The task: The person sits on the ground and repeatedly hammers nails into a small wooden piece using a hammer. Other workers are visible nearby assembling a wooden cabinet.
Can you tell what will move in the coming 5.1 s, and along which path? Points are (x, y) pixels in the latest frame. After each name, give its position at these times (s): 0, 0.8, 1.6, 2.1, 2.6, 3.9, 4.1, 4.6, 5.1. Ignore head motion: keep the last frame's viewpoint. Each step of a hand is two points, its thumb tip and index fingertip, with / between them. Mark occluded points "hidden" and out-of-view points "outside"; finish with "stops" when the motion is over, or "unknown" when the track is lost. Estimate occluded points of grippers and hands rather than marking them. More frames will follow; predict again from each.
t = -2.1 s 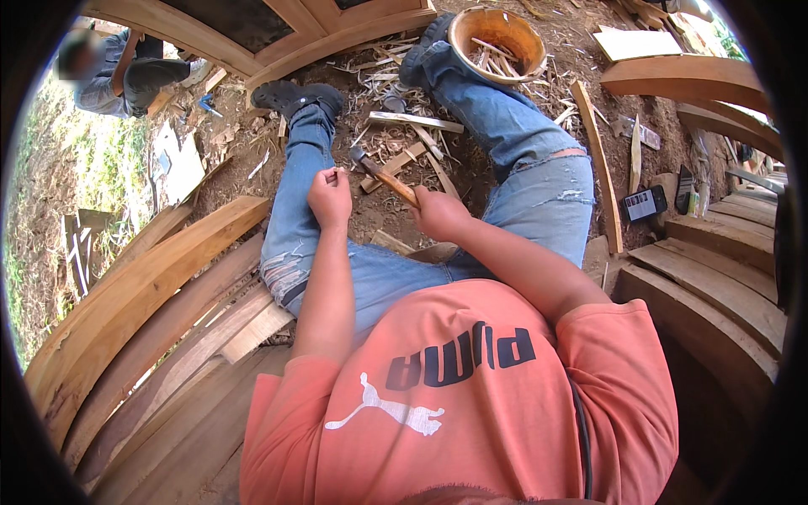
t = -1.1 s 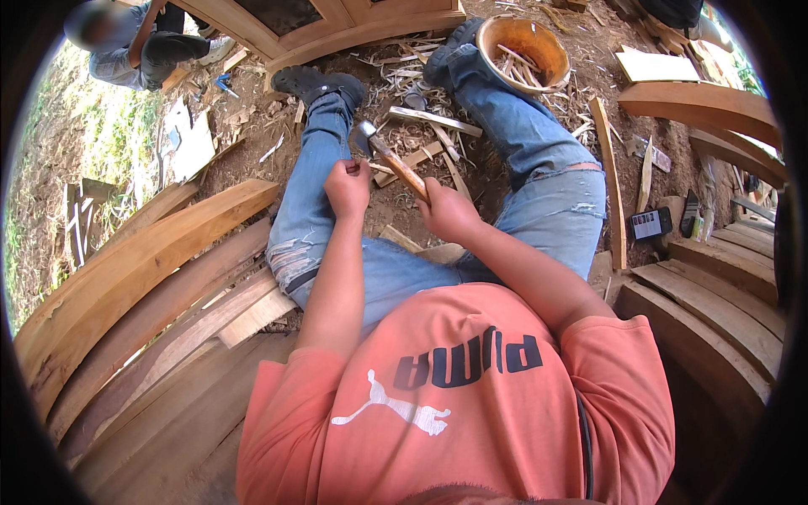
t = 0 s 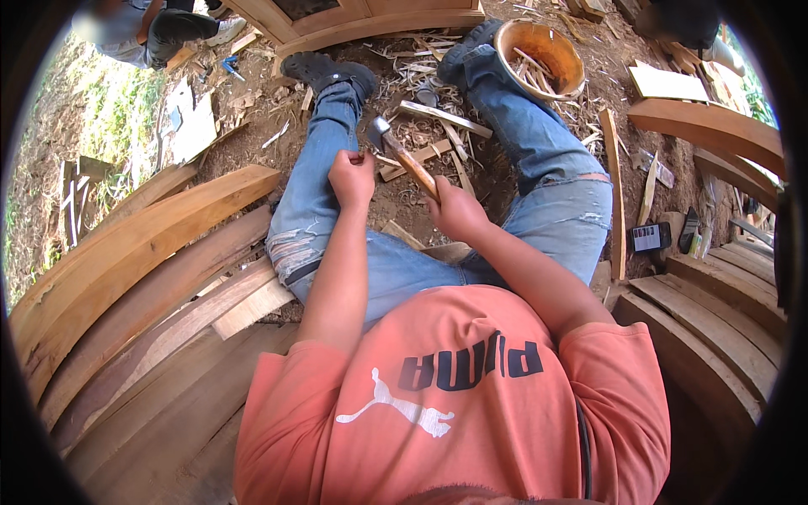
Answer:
left hand: (367, 150)/(358, 158) (367, 150)/(357, 158) (369, 151)/(360, 158) (370, 150)/(360, 156) (381, 151)/(372, 151) stops

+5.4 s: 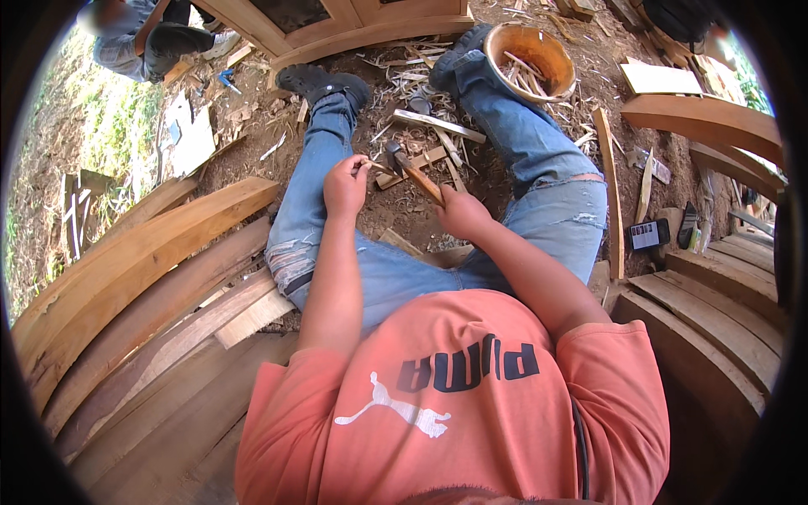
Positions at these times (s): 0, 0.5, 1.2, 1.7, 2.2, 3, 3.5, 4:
wooden-handled hammer: (419, 177) (413, 178) (409, 159) (413, 161) (414, 167) (413, 169) (409, 167) (415, 177)

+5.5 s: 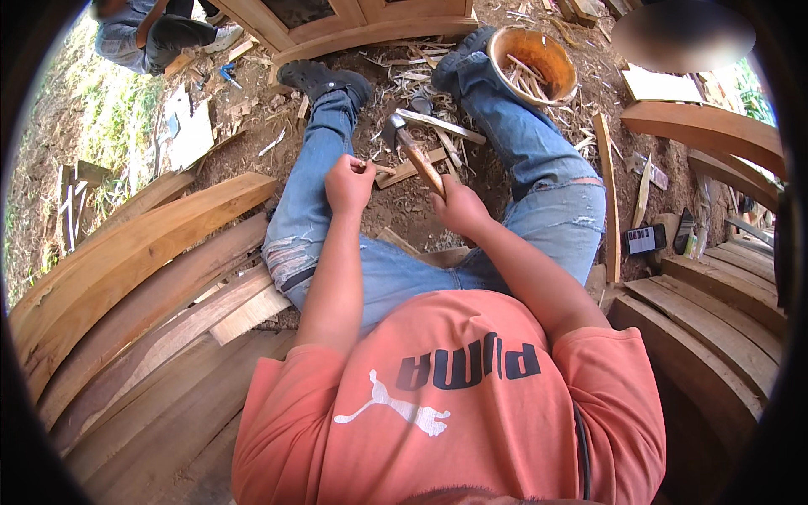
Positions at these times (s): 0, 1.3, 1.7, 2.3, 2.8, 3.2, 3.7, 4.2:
wooden-handled hammer: (419, 158) (426, 170) (420, 164) (410, 163) (409, 165) (411, 164) (399, 170) (414, 165)
left hand: (370, 161)/(359, 167) (378, 161)/(370, 160) (374, 159)/(368, 157) (375, 161)/(368, 160) (374, 160)/(370, 157) (375, 161)/(371, 156) (362, 163)/(358, 160) (363, 164)/(359, 159)

